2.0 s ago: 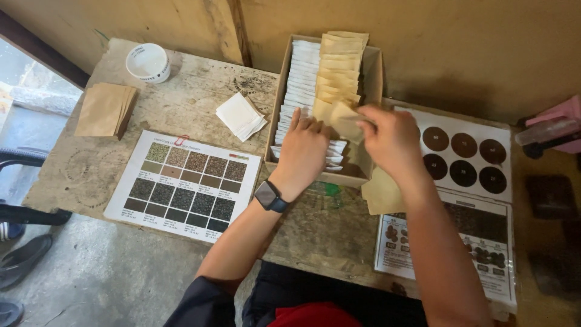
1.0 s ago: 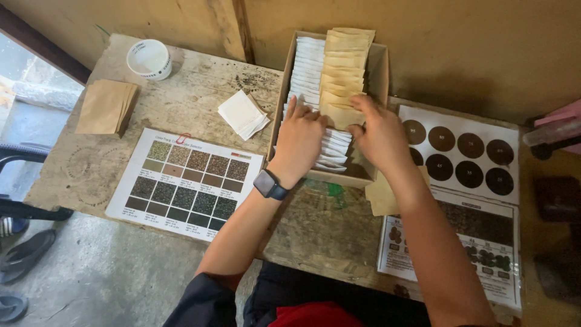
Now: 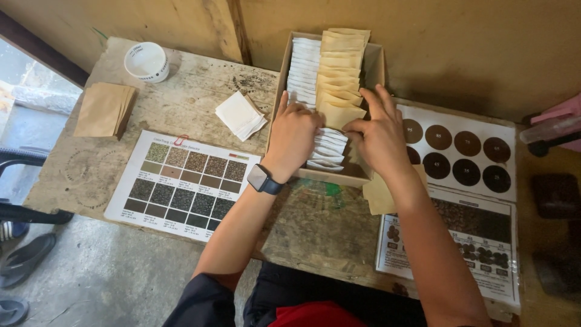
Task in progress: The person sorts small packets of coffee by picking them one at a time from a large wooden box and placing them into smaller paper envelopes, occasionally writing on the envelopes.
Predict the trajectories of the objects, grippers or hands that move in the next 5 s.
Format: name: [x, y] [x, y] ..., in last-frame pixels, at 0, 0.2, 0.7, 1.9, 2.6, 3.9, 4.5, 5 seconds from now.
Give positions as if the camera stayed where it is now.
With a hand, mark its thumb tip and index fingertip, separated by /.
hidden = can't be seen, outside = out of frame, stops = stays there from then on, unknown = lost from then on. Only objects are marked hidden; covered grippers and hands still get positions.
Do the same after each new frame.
white coffee packet: hidden hidden hidden [335, 125] [332, 119] [460, 232] [475, 246] [478, 246]
left hand: [322, 132]/[320, 129] [321, 133]/[321, 127] [331, 141]/[330, 140] [316, 126]/[321, 121] [312, 114]/[315, 110] [395, 200]/[394, 199] [402, 200]/[396, 189] [413, 194]/[407, 182]
right hand: [347, 136]/[346, 133] [352, 139]/[346, 135] [350, 136]/[350, 133] [349, 126]/[350, 125] [352, 131]/[351, 116] [462, 240]/[477, 233] [467, 248]/[500, 248] [470, 247]/[501, 245]

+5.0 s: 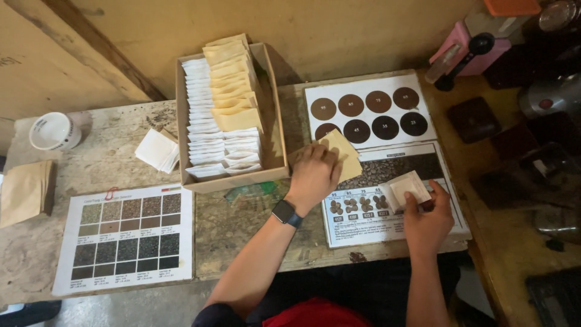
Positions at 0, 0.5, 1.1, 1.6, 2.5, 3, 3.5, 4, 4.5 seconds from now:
tan paper envelope: [340, 154] [331, 148] [372, 180] [356, 173] [356, 176] [354, 175] [367, 193] [372, 197] [374, 197]
left hand: [341, 164]/[335, 155] [332, 163]/[332, 161] [370, 204]/[370, 203] [369, 197]/[362, 192] [371, 200]/[366, 199] [368, 200]/[362, 200] [369, 208]/[376, 169] [365, 198]/[375, 172] [358, 189]/[372, 163]
right hand: [408, 194]/[431, 182] [407, 194]/[427, 184] [383, 195]/[380, 186] [371, 209]/[365, 193] [372, 211]/[366, 203] [366, 208]/[363, 199] [374, 209]/[368, 207] [359, 205]/[359, 203] [371, 208]/[370, 200]

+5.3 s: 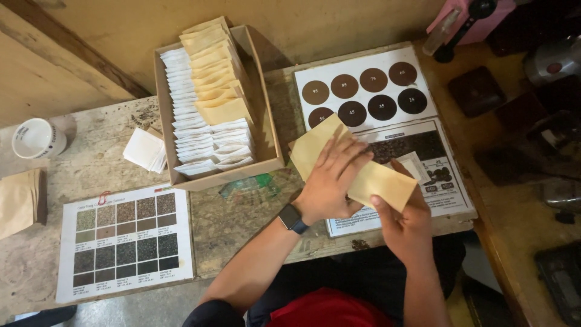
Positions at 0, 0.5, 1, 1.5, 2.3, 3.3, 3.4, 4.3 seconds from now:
white coffee packet: [411, 168] [411, 168] [407, 172] [405, 172] [413, 177] [406, 177] stops
tan paper envelope: [377, 183] [363, 187] [361, 183] [361, 178] [365, 180] [366, 185] [366, 185] [364, 174]
left hand: [370, 193]/[374, 153] [363, 194]/[363, 165] [362, 195]/[361, 159] [360, 193]/[358, 155] [360, 196]/[362, 160] [354, 200]/[367, 166] [361, 199]/[363, 170] [375, 205]/[358, 157]
right hand: [375, 196]/[374, 183] [396, 205]/[382, 196] [398, 175]/[419, 166] [406, 170]/[412, 176] [413, 182]/[421, 173] [404, 181]/[409, 172] [400, 178]/[412, 175] [395, 181]/[404, 185]

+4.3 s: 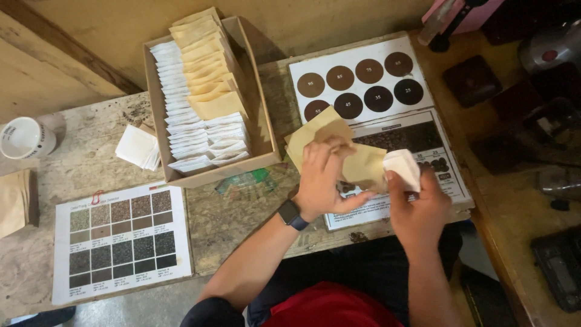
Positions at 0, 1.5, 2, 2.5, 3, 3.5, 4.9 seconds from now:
white coffee packet: [402, 170] [380, 187] [386, 189] [405, 192] [402, 188] [391, 197] [387, 194]
tan paper envelope: [362, 166] [354, 149] [353, 150] [354, 152] [355, 155] [355, 157] [360, 167]
left hand: [373, 197]/[356, 150] [365, 178]/[361, 186] [367, 176]/[361, 185] [364, 178]/[359, 186] [368, 182]/[366, 190] [368, 184]/[362, 192] [371, 189]/[368, 198]
right hand: [394, 173]/[402, 177] [385, 192]/[386, 198] [392, 194]/[394, 194] [400, 201]/[415, 188] [394, 193]/[407, 188] [390, 202]/[401, 197] [395, 208]/[381, 178]

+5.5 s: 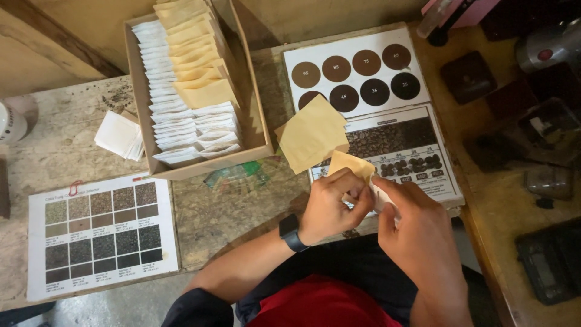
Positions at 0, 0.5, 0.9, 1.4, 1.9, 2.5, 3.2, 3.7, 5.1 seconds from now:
white coffee packet: [381, 194] [383, 194] [387, 194] [386, 185] [381, 175] [337, 206] [390, 180] [382, 181] [380, 183]
tan paper envelope: [350, 169] [348, 166] [348, 166] [342, 164] [337, 160] [326, 167] [354, 149] [346, 151] [355, 149]
left hand: [362, 191]/[362, 198] [365, 185]/[360, 194] [367, 186]/[360, 196] [365, 186]/[362, 193] [362, 180]/[364, 185] [330, 156]/[354, 154] [364, 175]/[363, 194] [360, 184]/[354, 190] [363, 183]/[354, 186]
right hand: [391, 207]/[374, 180] [387, 203]/[373, 174] [383, 198]/[377, 176] [380, 187]/[385, 168] [372, 171]/[379, 166] [355, 204]/[337, 193] [377, 170]/[390, 181] [375, 177]/[381, 189] [374, 185]/[379, 191]

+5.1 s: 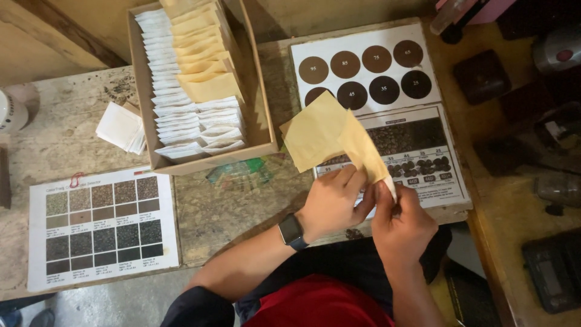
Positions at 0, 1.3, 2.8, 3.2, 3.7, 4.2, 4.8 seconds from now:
tan paper envelope: [364, 150] [358, 169] [295, 90] [227, 72] [218, 93] [214, 92] [216, 86]
left hand: [372, 185]/[362, 188] [375, 200]/[362, 210] [229, 115]/[225, 100] [228, 126]/[222, 108] [226, 128]/[221, 118] [218, 124]/[216, 111] [221, 124]/[219, 113]
right hand: [383, 187]/[387, 193] [381, 186]/[379, 195] [310, 86]/[332, 89] [233, 66]/[233, 54] [235, 98]/[231, 94] [224, 99]/[220, 89] [229, 92]/[231, 84]

